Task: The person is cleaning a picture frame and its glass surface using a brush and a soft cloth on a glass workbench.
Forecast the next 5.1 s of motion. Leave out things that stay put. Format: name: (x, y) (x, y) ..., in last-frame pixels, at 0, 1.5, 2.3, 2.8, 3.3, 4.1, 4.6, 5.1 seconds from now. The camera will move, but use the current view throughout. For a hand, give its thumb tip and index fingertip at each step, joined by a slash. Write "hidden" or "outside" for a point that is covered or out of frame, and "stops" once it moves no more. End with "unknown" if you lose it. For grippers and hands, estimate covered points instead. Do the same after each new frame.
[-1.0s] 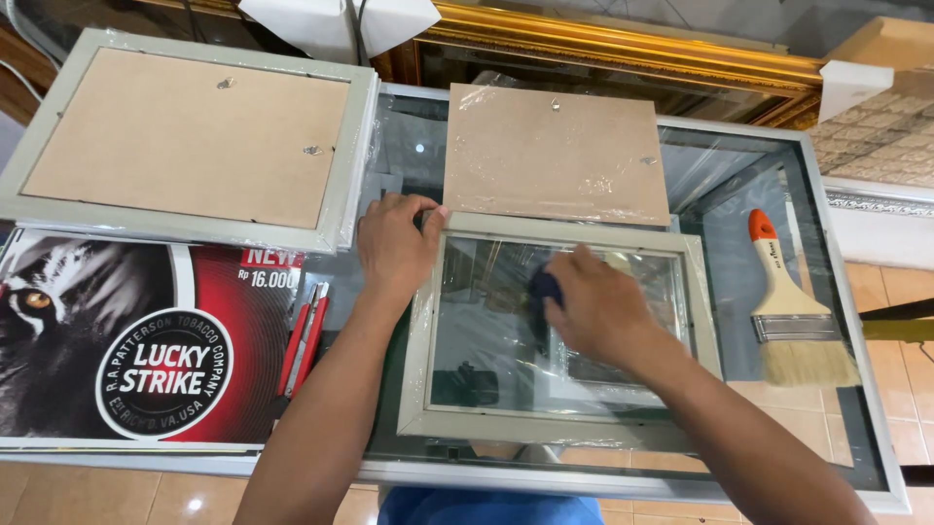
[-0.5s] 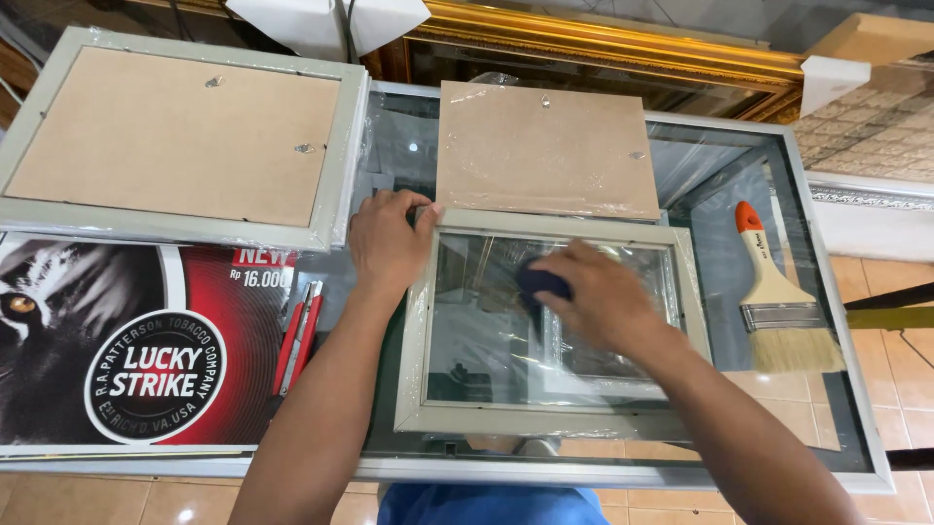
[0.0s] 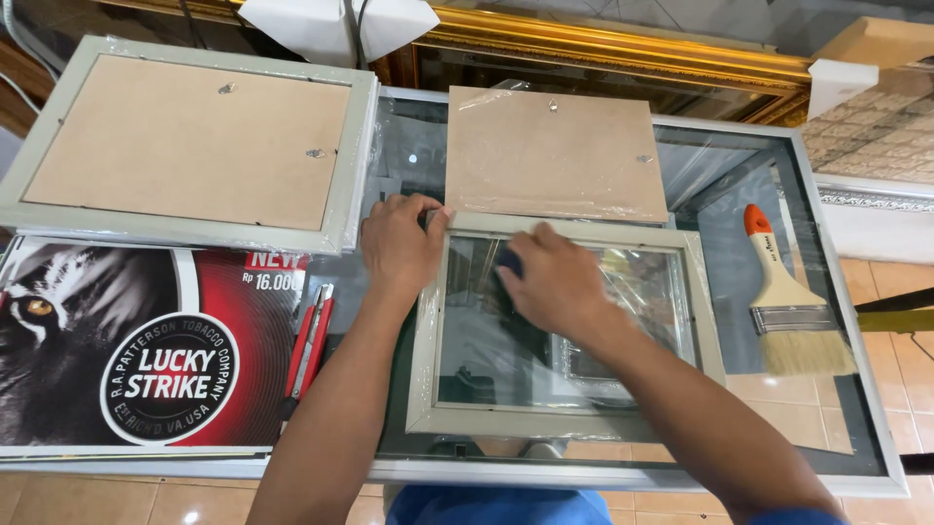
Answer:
dark blue cleaning cloth: (509, 262) (647, 391) (456, 278) (658, 267) (651, 384) (648, 328) (523, 366) (459, 263)
right hand: (512, 272)/(520, 248) (657, 421)/(617, 397) (467, 300)/(462, 272) (654, 283)/(643, 255) (655, 396)/(643, 359) (625, 342)/(621, 312) (533, 374)/(527, 344) (482, 289)/(488, 259)

